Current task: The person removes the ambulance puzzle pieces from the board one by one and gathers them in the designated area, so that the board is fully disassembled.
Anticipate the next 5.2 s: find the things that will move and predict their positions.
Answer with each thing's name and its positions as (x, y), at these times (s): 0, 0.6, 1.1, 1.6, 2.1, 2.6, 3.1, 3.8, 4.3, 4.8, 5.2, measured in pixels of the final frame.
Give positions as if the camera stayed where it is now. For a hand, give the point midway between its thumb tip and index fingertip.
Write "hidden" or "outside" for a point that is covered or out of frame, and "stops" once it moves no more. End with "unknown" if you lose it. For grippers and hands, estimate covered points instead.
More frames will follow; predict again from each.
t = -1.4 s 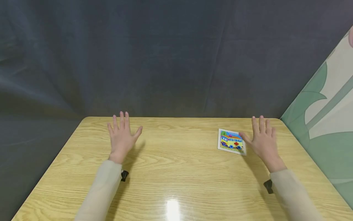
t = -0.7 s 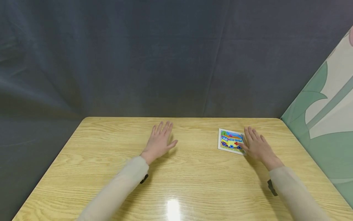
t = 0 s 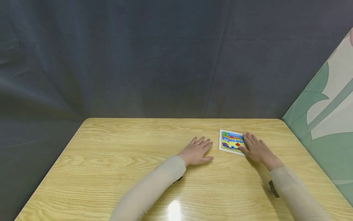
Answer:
white ambulance puzzle board: (233, 142) (231, 143) (225, 146) (213, 149) (203, 152) (195, 153) (188, 154) stops
green tree puzzle piece: (226, 134) (224, 135) (217, 138) (205, 141) (195, 144) (187, 146) (181, 146) stops
blue and pink puzzle piece: (233, 136) (231, 136) (224, 139) (213, 141) (201, 144) (194, 146) (187, 147) stops
blue and orange corner puzzle piece: (240, 138) (238, 138) (230, 140) (218, 142) (207, 144) (200, 145) (193, 146) hidden hidden hidden hidden
ambulance windshield puzzle piece: (226, 140) (224, 141) (218, 143) (206, 147) (195, 150) (187, 152) (181, 153) stops
left hand: (217, 150) (227, 156) (221, 162) (209, 167) (199, 170) (186, 153) (184, 154) unknown
right hand: (245, 142) (242, 144) (235, 146) (223, 148) (213, 151) (205, 153) (198, 154) (189, 145) (185, 147) stops

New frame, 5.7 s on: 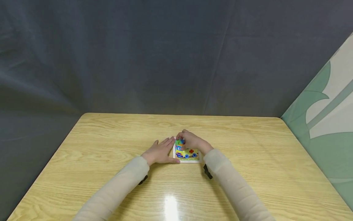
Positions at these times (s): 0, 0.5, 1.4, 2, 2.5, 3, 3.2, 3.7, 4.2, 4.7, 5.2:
green tree puzzle piece: (180, 142) (180, 142) (180, 141) (190, 132) (206, 130) (213, 134) (214, 135) stops
right hand: (182, 145) (182, 145) (182, 140) (195, 129) (212, 128) (220, 132) (220, 133) (221, 134) (221, 134) (209, 132) (191, 140)

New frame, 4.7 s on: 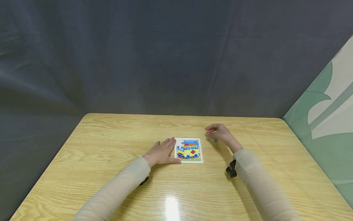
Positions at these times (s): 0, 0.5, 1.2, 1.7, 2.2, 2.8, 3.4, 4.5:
blue and pink puzzle piece: (188, 143) (188, 143) (186, 143) (187, 143) (187, 142) (187, 142) (187, 142) (203, 132)
right hand: (211, 132) (192, 140) (188, 144) (189, 143) (189, 143) (190, 143) (190, 142) (209, 131)

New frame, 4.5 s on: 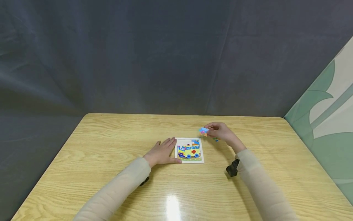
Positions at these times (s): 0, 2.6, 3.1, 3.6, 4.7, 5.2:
blue and pink puzzle piece: (204, 131) (230, 137) stops
right hand: (210, 130) (238, 136) (221, 131) (204, 140) (200, 144) (201, 143)

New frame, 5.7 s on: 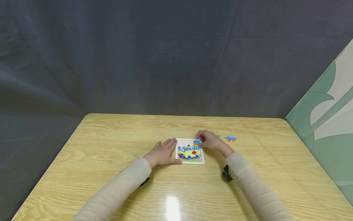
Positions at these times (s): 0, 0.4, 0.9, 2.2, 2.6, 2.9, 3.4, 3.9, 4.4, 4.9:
blue and orange corner puzzle piece: (197, 143) (197, 143) (206, 136) (239, 134) (243, 137) (243, 138) stops
right hand: (201, 143) (202, 140) (211, 135) (246, 133) (251, 136) (251, 137) (252, 138) (251, 138) (240, 132) (210, 135)

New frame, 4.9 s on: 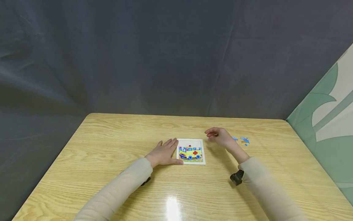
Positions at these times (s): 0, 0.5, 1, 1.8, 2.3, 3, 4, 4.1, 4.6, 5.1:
ambulance windshield puzzle piece: (183, 150) (183, 150) (183, 150) (183, 150) (184, 149) (184, 150) (183, 149) (183, 148) (192, 144) (211, 140)
right hand: (211, 136) (192, 146) (189, 150) (189, 150) (188, 149) (189, 148) (188, 147) (188, 146) (199, 142) (219, 139)

